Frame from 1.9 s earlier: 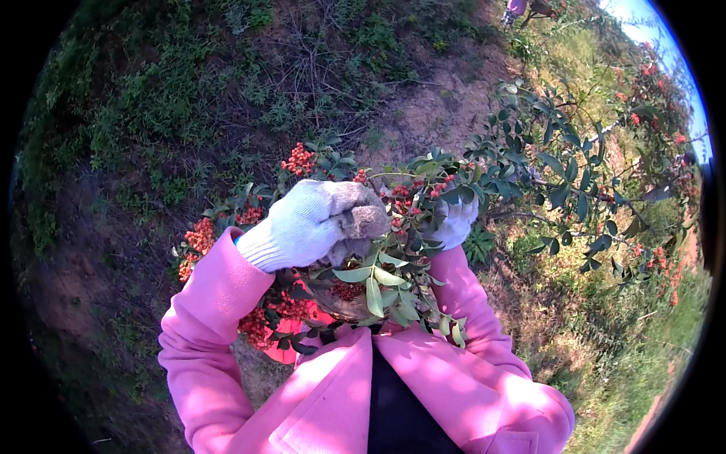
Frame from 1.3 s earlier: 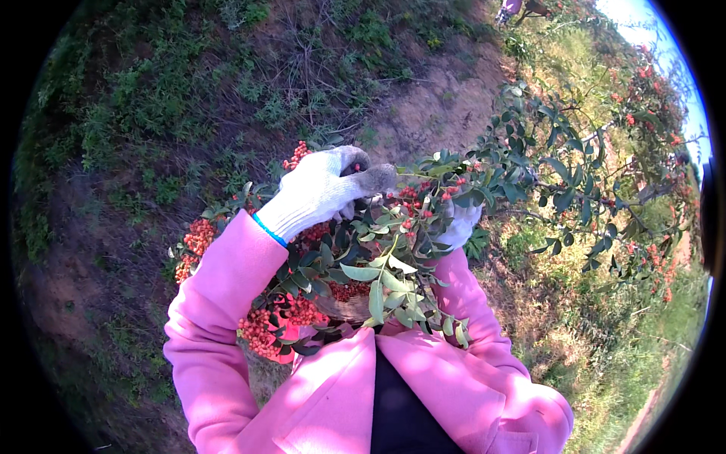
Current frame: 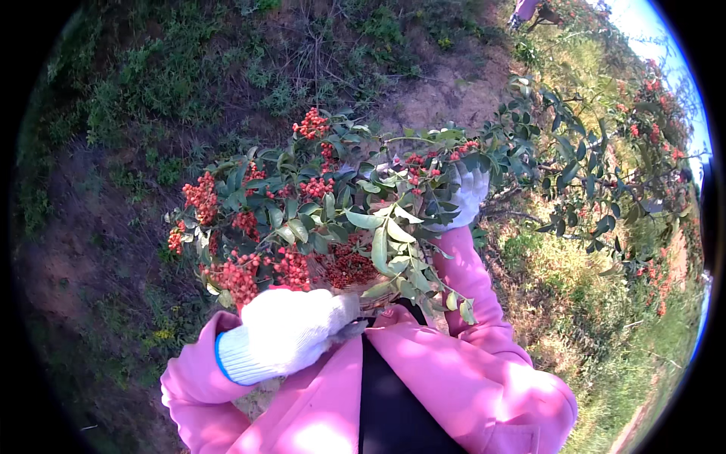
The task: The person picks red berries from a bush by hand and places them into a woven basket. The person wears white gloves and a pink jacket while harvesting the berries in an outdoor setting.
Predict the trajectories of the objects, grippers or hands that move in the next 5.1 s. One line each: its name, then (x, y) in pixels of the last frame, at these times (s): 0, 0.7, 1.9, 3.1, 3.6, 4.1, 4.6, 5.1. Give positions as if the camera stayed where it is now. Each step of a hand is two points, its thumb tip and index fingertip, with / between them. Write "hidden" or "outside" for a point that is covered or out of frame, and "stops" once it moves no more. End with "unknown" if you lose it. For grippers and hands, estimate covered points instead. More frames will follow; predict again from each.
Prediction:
leafy branch with red berries: (335, 199) (389, 211) (362, 221) (325, 182) (326, 181) (319, 171) (335, 188) (332, 192)
small red berry cluster: (417, 168) hidden (413, 192) hidden hidden hidden (373, 328) hidden
left hand: (335, 335)/(345, 305) (442, 160)/(474, 131) (406, 170)/(394, 170) (391, 190)/(404, 176) (390, 191)/(407, 174) (390, 196)/(398, 182) (341, 326)/(363, 293) (385, 295)/(400, 269)
right hand: (427, 180)/(443, 160) (422, 185)/(433, 165) (421, 199)/(434, 171) (426, 206)/(440, 177) (425, 201)/(441, 174) (423, 192)/(440, 169) (420, 184)/(434, 161) (412, 183)/(432, 155)

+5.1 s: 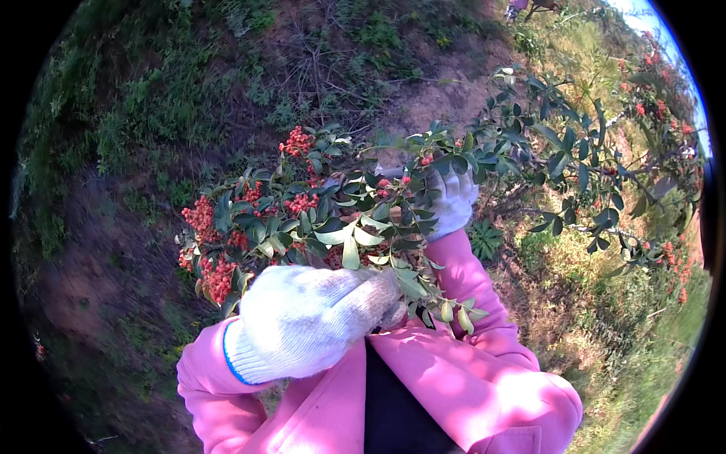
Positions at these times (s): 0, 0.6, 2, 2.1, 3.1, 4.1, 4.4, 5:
leafy branch with red berries: (327, 202) (373, 194) (324, 190) (323, 192) (319, 194) (320, 188) (326, 190) (343, 192)
left hand: (367, 304)/(379, 278) (400, 209)/(378, 181) (423, 255)/(440, 250) (429, 248)/(448, 239) (398, 203)/(395, 189) (338, 280)/(341, 275) (357, 267)/(350, 255) (396, 298)/(398, 282)
right hand: (407, 188)/(424, 157) (407, 193)/(418, 165) (414, 184)/(419, 152) (414, 185)/(420, 152) (406, 192)/(415, 162) (424, 167)/(434, 145) (428, 171)/(445, 147) (493, 178)/(495, 152)

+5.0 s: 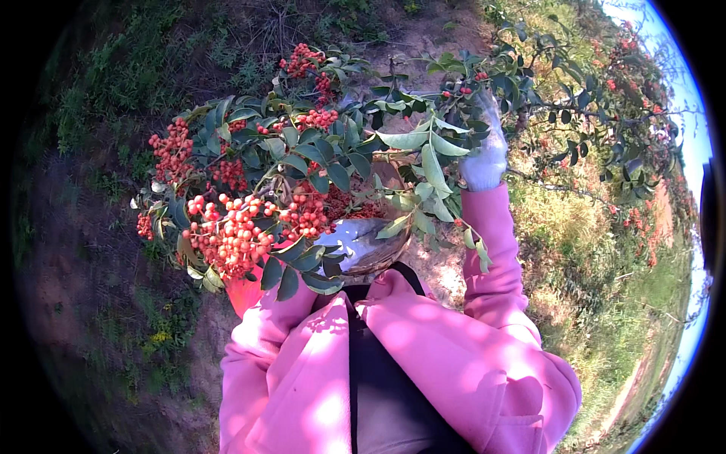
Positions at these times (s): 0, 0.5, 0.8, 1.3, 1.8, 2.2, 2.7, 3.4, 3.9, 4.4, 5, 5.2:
leafy branch with red berries: (323, 136) (311, 138) (311, 138) (311, 138) (311, 138) (306, 124) (310, 134) (276, 134) (303, 135) (281, 163) (305, 155) (300, 159)
large red berry cluster: (230, 235) (230, 235) (230, 235) (230, 235) (230, 235) (230, 235) (230, 235) (230, 235) (285, 218) (267, 251) (278, 255) (280, 251)
left hand: (388, 240)/(387, 226) (406, 246)/(407, 233) (431, 237)/(413, 221) (413, 220)/(407, 207) (381, 240)/(380, 224) (376, 223)/(373, 210) (309, 308)/(326, 283) (237, 289)/(183, 251) (285, 245)/(255, 187) (297, 262)/(281, 233) (278, 266)/(284, 252) (278, 261)/(283, 251)
right hand: (485, 115)/(485, 92) (447, 253)/(446, 232) (435, 236)/(437, 225) (423, 228)/(422, 219) (452, 177)/(450, 173) (437, 203)/(440, 180) (391, 269)/(391, 248) (345, 198)/(353, 172) (334, 199)/(338, 166) (321, 226)/(328, 183) (314, 242)/(344, 211) (315, 232)/(338, 210)

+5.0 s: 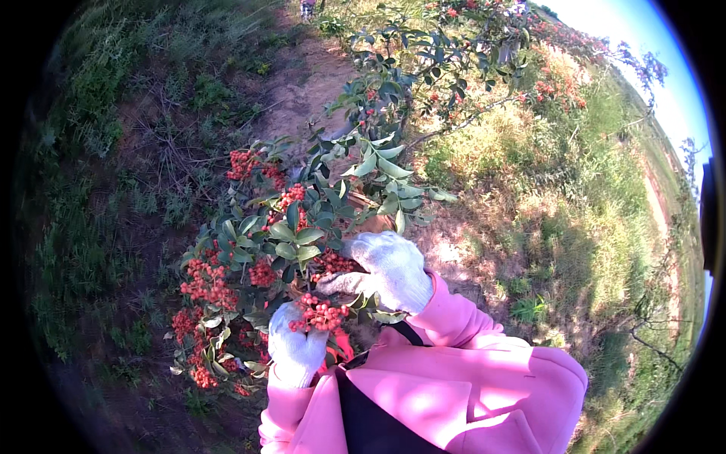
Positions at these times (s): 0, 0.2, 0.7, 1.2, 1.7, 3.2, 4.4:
leafy branch with red berries: (284, 233) (283, 237) (281, 235) (282, 240) (278, 250) (270, 234) (274, 233)
large red berry cluster: (321, 314) (324, 307) (321, 301) (317, 310) (316, 326) (351, 237) (341, 259)
left hand: (327, 322)/(323, 309) (324, 318)/(322, 309) (308, 317)/(308, 308) (310, 321)/(312, 307) (306, 323)/(304, 303) (346, 300)/(339, 291) (319, 286)/(310, 257)
right hand: (342, 282)/(345, 247) (338, 274)/(342, 246) (337, 270)/(340, 246) (344, 273)/(338, 265) (344, 259)/(340, 262) (364, 241)/(357, 214) (336, 299)/(328, 272)

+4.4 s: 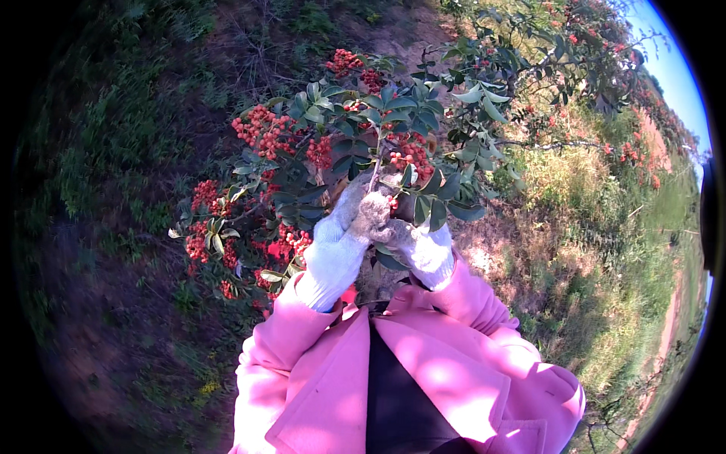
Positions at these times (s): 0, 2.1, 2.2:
left hand: (371, 204)/(372, 178) (383, 231)/(389, 207) (380, 227)/(392, 208)
right hand: (378, 229)/(382, 201) (427, 186)/(436, 140) (416, 184)/(426, 134)

